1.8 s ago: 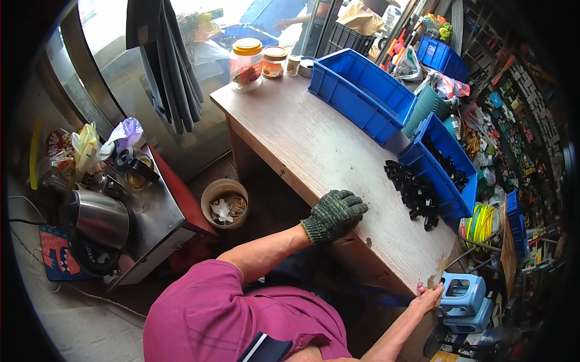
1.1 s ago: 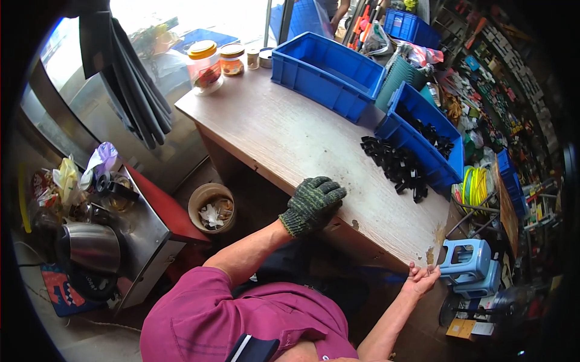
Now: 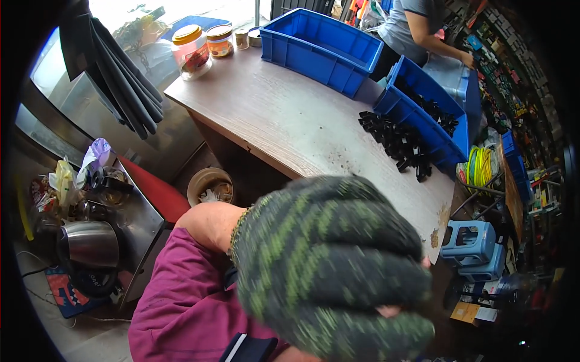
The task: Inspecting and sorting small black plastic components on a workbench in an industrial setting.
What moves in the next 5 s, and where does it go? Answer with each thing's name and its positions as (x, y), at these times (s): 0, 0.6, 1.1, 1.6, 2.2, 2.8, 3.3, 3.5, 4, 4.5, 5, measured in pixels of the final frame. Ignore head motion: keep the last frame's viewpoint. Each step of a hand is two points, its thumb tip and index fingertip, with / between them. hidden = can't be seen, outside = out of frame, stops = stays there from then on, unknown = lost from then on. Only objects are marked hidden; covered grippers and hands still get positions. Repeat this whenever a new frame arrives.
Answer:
light blue plastic tub: (451, 86) (451, 86) (451, 86) (475, 226) (471, 231) (470, 236) (466, 231) stops
left hand: (368, 226)/(393, 208) (321, 153)/(329, 142) (315, 154)/(324, 146) (322, 157)/(329, 147) (326, 158)/(332, 148) (321, 155)/(326, 145) (325, 158)/(330, 147) stops
right hand: (427, 254)/(417, 255) (425, 251)/(414, 252) (435, 259)/(425, 258) (456, 275)/(443, 280) (437, 270)/(434, 276) (422, 267)/(417, 273) (422, 266)/(414, 271) (424, 268)/(416, 271) (437, 275)/(433, 276) (438, 267)/(434, 271) (445, 260)/(440, 264)

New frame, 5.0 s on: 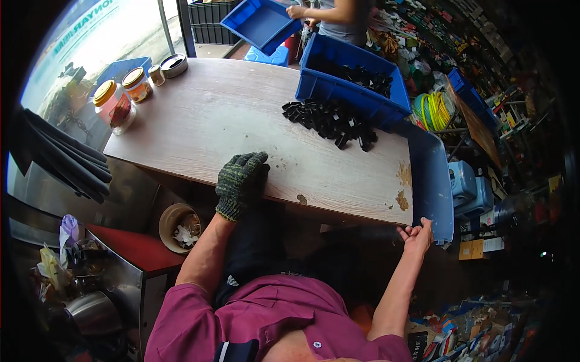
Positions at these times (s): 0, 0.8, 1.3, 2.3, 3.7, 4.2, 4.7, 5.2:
left hand: (264, 167)/(265, 156) (266, 168)/(265, 156) (267, 168)/(266, 156) (338, 287)/(365, 269) (227, 142)/(209, 123) (244, 126)/(214, 95) (244, 130)/(223, 103) (230, 145)/(227, 133)
right hand: (424, 218)/(421, 224) (420, 216)/(417, 222) (419, 216)/(417, 225) (421, 202)/(418, 209) (410, 197)/(407, 205) (411, 195)/(408, 204) (394, 181)/(393, 187) (393, 180)/(392, 188)

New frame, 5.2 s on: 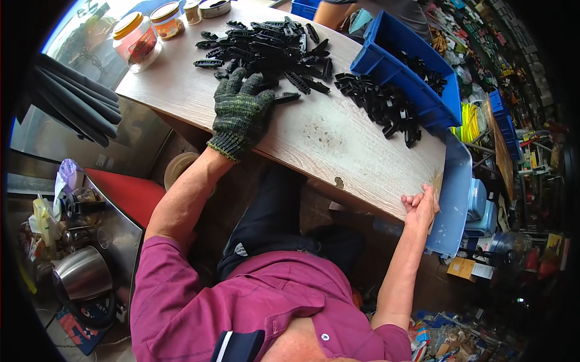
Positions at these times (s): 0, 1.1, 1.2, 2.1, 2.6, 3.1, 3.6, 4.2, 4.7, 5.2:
long black plastic part: (285, 98) (313, 116) (312, 115) (301, 117) (301, 117) (312, 117) (362, 162) (363, 161) hidden hidden
small black plastic clip: hidden (407, 140) (405, 138) (358, 152) (363, 154) (369, 157) (373, 158) (372, 160) hidden hidden
left hand: (270, 103)/(271, 89) (307, 121)/(306, 111) (307, 119)/(305, 108) (346, 162)/(361, 142) (347, 170)/(353, 151) (302, 121)/(300, 112) (351, 161)/(353, 152) (353, 160)/(355, 151) (369, 171)/(373, 156) (275, 98)/(279, 82)
right hand: (425, 184)/(422, 191) (410, 139)/(413, 143) (407, 138)/(411, 141) (361, 153)/(356, 153) (360, 151)/(353, 158) (379, 151)/(369, 163) (384, 156)/(372, 162) (382, 158)/(371, 166) (389, 161)/(380, 172) (451, 169)/(443, 176)

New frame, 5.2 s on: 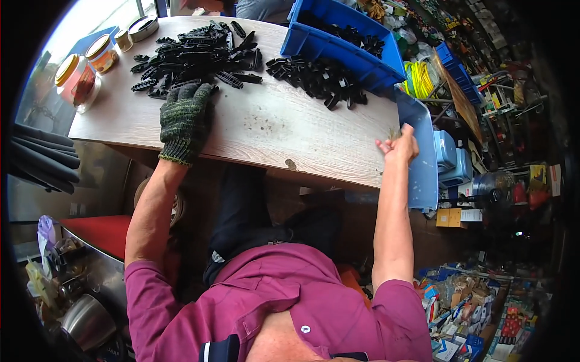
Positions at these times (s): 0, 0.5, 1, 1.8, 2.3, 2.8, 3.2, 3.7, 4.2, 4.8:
long black plastic part: hidden (240, 104) (241, 111) (241, 111) (266, 116) (305, 138) (335, 129) (364, 122) hidden hidden
small black plastic clip: hidden (349, 103) (339, 119) (306, 129) (314, 127) (314, 132) (343, 129) (372, 126) hidden hidden
long black plastic part: (195, 95) (195, 95) (195, 95) (195, 95) (195, 95) (195, 95) (195, 95) (216, 99) (236, 104) (260, 110)
long black plastic part: hidden hidden hidden hidden hidden hidden hidden hidden (189, 96) (211, 102)
left hand: (209, 102)/(210, 86) (229, 113)/(240, 103) (276, 127)/(279, 109) (299, 117)/(301, 119) (262, 124)/(258, 116) (297, 140)/(297, 130) (308, 138)/(305, 119) (211, 91)/(206, 83) (233, 108)/(231, 105) (272, 127)/(267, 109)
right hand: (407, 124)/(401, 133) (348, 100)/(351, 105) (342, 117)/(343, 123) (310, 124)/(304, 129) (323, 119)/(316, 135) (325, 122)/(318, 136) (326, 124)/(319, 139) (381, 121)/(371, 131) (362, 102)/(366, 114) (343, 107)/(343, 115)

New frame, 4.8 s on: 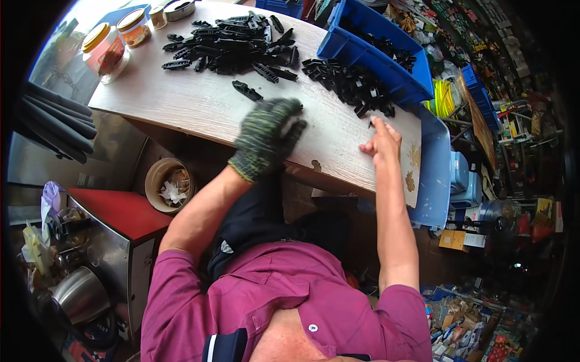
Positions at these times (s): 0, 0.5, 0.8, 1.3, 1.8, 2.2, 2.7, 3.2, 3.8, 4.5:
long black plastic part: (295, 107) (286, 111) (293, 108) (337, 146) (356, 142) (368, 139) hidden hidden hidden hidden
small black plastic clip: (372, 123) (329, 133) (335, 135) (346, 138) (364, 141) (376, 144) hidden hidden hidden hidden
long black plastic part: (246, 91) (246, 91) (246, 91) (246, 91) (246, 91) (258, 96) (271, 102) (284, 108) (276, 105) (276, 105)
small black plastic clip: hidden hidden hidden hidden hidden hidden hidden (364, 110) (333, 132) (325, 139)
long black plastic part: hidden hidden hidden hidden hidden hidden (212, 78) (215, 105) stops
left hand: (306, 125)/(303, 107) (323, 141)/(322, 133) (293, 120)/(289, 101) (325, 144)/(327, 134) (339, 140)/(339, 126) (275, 105)/(281, 87) (259, 97)/(268, 88) (272, 110)/(279, 96) (318, 145)/(330, 123) (315, 140)/(316, 124)
right hand: (373, 117)/(371, 124) (334, 126)/(331, 139) (344, 125)/(337, 138) (356, 130)/(346, 137) (356, 136)/(349, 146) (386, 139)/(378, 151) (391, 124)/(389, 131) (361, 107)/(368, 111) (332, 133)/(326, 132) (336, 131)/(329, 146)

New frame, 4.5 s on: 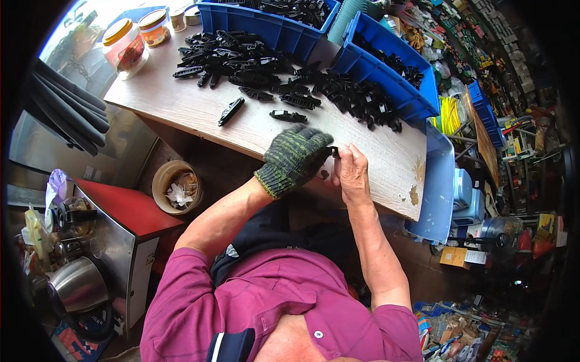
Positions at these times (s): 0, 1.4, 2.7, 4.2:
long black plastic part: (231, 111) (231, 111) (318, 136) (306, 135)
small black plastic clip: hidden hidden (397, 126) (352, 152)
left hand: (324, 151)/(326, 136) (346, 155)/(346, 142) (311, 141)/(315, 134) (348, 145)/(347, 139)
right hand: (344, 143)/(338, 158) (360, 149)/(354, 160) (400, 125)/(402, 130) (356, 153)/(350, 153)

